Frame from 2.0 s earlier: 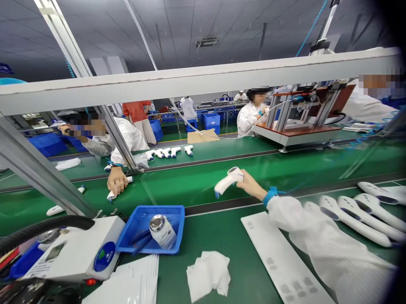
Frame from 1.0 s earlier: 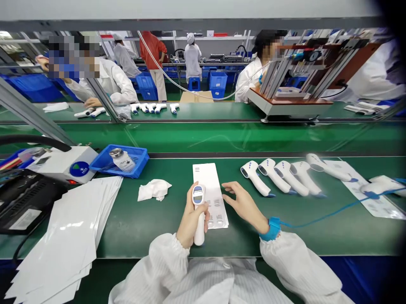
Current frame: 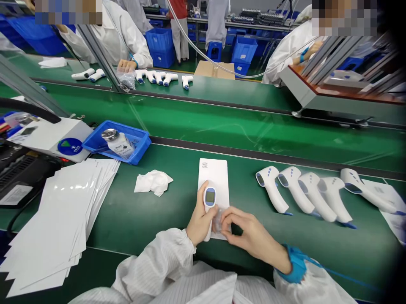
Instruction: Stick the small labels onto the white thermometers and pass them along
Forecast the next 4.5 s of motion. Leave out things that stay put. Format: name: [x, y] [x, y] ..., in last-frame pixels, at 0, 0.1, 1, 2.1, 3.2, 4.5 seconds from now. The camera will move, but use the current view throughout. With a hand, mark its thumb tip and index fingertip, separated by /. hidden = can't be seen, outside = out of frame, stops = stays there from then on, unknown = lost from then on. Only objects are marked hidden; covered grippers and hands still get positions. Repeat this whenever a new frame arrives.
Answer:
white and blue infrared thermometer: [209, 207] [210, 207] [211, 205] [211, 207] [211, 207] [229, 118]
left hand: [217, 203]/[206, 182] [217, 203]/[208, 182] [219, 204]/[209, 182] [220, 205]/[209, 182] [212, 200]/[206, 183] [200, 191]/[198, 177]
right hand: [223, 230]/[223, 235] [220, 232]/[221, 237] [214, 191]/[215, 193] [215, 191]/[215, 194] [211, 194]/[211, 184] [259, 184]/[271, 172]

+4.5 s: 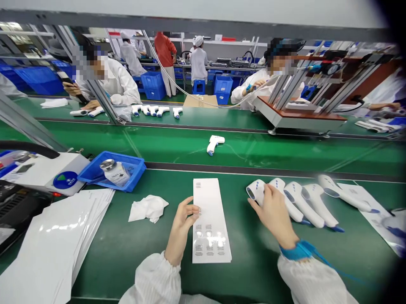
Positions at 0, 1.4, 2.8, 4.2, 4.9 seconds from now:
white and blue infrared thermometer: [259, 195] [201, 221] [204, 223] hidden [201, 221]
left hand: [195, 211]/[193, 198] [209, 214]/[197, 196] [210, 217]/[201, 195] unknown
right hand: [250, 199]/[259, 186] [210, 223]/[210, 226] [206, 202]/[207, 205] [205, 201]/[205, 204] [201, 210]/[198, 199]

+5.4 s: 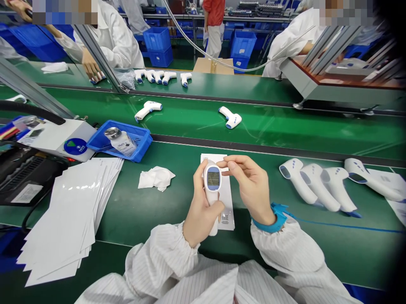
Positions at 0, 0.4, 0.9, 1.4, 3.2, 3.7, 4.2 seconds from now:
white and blue infrared thermometer: [213, 193] [217, 195] [219, 194] [203, 140] [194, 87] stops
white and blue infrared thermometer: [230, 117] [230, 117] [230, 117] [230, 117] [170, 130] [181, 161] [180, 172]
left hand: [222, 205]/[204, 162] [227, 209]/[209, 160] [229, 208]/[209, 160] [215, 153]/[195, 109] [160, 141]/[145, 119] [189, 154]/[175, 136] [189, 166]/[173, 145]
right hand: [229, 163]/[223, 160] [236, 166]/[232, 163] [237, 169]/[233, 167] [215, 171]/[212, 162] [184, 132]/[175, 113] unknown

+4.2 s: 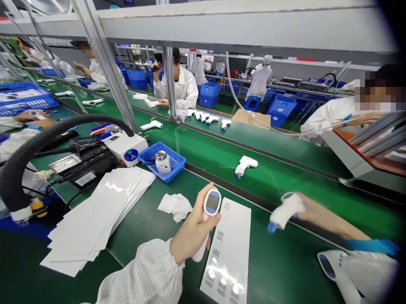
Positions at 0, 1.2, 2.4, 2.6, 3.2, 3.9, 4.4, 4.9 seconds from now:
white and blue infrared thermometer: [209, 215] [214, 224] [234, 250] [234, 249] stops
left hand: [219, 213]/[208, 184] [221, 221]/[216, 199] [246, 253]/[234, 219] [245, 251]/[233, 218] [244, 250]/[234, 218] [245, 252]/[231, 216] [244, 249]/[231, 218] [237, 241]/[230, 218]

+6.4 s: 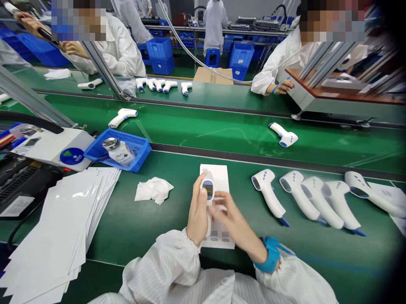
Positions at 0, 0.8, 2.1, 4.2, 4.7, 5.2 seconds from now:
white and blue infrared thermometer: [207, 201] [145, 114] stops
white and blue infrared thermometer: [284, 135] [278, 126] [190, 171] outside [91, 254] [215, 199]
left hand: [202, 186]/[204, 175] [167, 186]/[170, 182] [200, 164]/[189, 152] outside unknown
right hand: [213, 203]/[210, 194] [269, 123]/[272, 121] [206, 166]/[204, 169] unknown

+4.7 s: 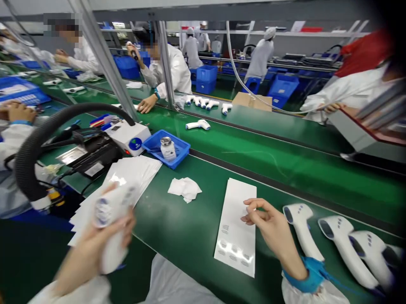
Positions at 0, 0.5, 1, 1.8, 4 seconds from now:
white and blue infrared thermometer: [149, 219] [244, 211] [243, 209] [243, 208] hidden
right hand: [247, 207]/[251, 213] [249, 239]/[250, 243] [253, 201]/[252, 202] [253, 197]/[252, 198] [253, 196]/[251, 196]

